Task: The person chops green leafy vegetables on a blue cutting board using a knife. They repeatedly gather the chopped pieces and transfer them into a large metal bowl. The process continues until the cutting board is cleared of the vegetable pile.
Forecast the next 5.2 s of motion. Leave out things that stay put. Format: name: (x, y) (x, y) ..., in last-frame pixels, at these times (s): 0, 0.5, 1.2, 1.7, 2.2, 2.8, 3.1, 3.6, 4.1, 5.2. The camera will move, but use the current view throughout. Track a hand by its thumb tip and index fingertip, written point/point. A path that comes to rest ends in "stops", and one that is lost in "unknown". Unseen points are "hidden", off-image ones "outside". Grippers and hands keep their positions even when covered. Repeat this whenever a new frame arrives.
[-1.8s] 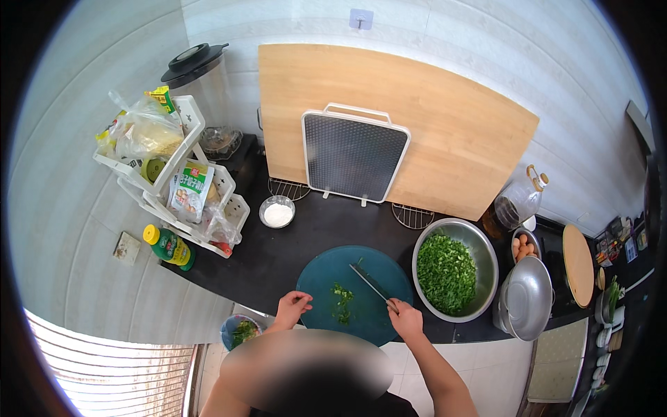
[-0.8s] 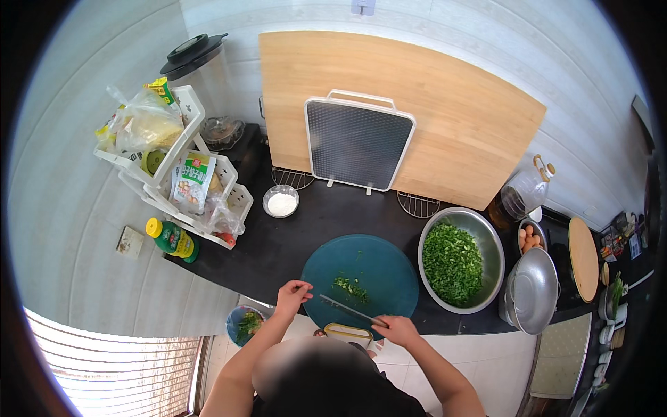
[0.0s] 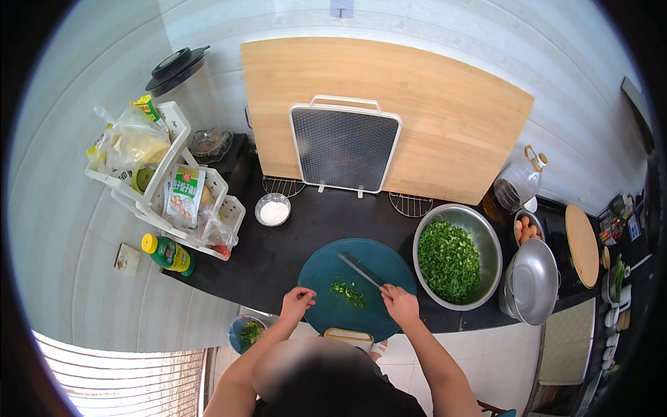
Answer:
steel cleaver with black handle: (365, 274) (407, 302) (391, 310) (375, 311) (361, 299) (366, 303) (369, 304) (363, 306) (379, 295) (481, 282)
small pile of chopped greens: (348, 293) (348, 293) (348, 293) (349, 294) (355, 295) (359, 294) (361, 296) (352, 302) (372, 291) hidden
left hand: (311, 292)/(312, 293) (321, 294)/(322, 295) (320, 287)/(324, 281) (355, 300)/(334, 276) (371, 303)/(345, 282) (346, 303)/(323, 284) (354, 314)/(329, 292) (366, 310)/(334, 291) (398, 305)/(381, 276) (479, 259)/(485, 255)
right hand: (383, 296)/(385, 289) (404, 336)/(411, 328) (393, 334)/(390, 339) (382, 332)/(379, 339) (367, 326)/(367, 334) (378, 321)/(378, 328) (381, 322)/(382, 329) (378, 324)/(380, 332) (398, 321)/(399, 329) (485, 303)/(483, 307)

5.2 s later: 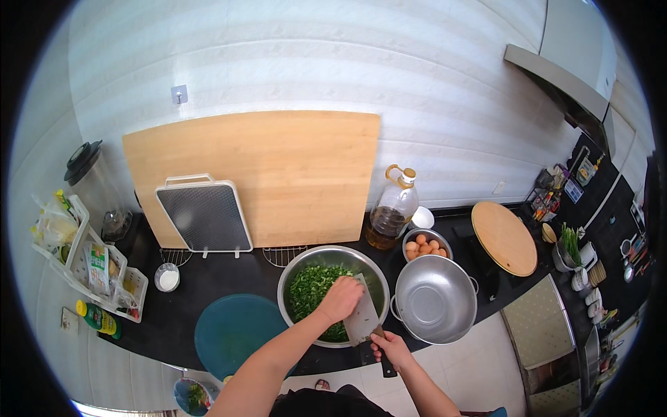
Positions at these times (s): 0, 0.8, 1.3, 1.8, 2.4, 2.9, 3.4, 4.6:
steel cleaver with black handle: (362, 315) (363, 309) (370, 306) (372, 303) (370, 299) (368, 296) (371, 287) (345, 317)
left hand: (353, 294)/(358, 288) (345, 297)/(353, 288) (315, 304)/(324, 280) (333, 311)/(346, 288) (330, 316)/(343, 294) (327, 312)/(337, 285) (343, 328)/(357, 301) (321, 297)/(310, 288)

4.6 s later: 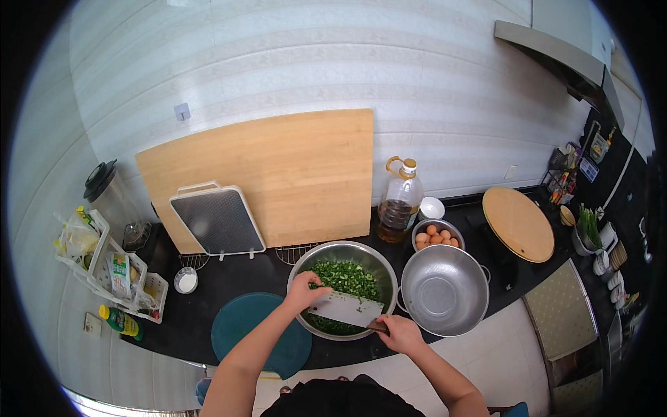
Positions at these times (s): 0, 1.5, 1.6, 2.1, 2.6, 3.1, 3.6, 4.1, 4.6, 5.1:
steel cleaver with black handle: (350, 311) (357, 318) (354, 318) (348, 322) (358, 309) (283, 335) (279, 333) (281, 335) (280, 334) (276, 334)
left hand: (328, 292)/(318, 284) (360, 310)/(352, 283) (357, 299)/(346, 276) (334, 277)/(335, 267) (292, 284)/(295, 281) (246, 351)/(246, 346) (254, 354)/(254, 353) (268, 362)/(266, 360) (279, 370)/(282, 368) (273, 332)/(271, 330)
right hand: (380, 332)/(380, 320) (387, 335)/(384, 325) (385, 335)/(381, 325) (383, 339)/(379, 328) (382, 336)/(387, 327) (307, 357)/(311, 348) (301, 357)/(304, 348) stops

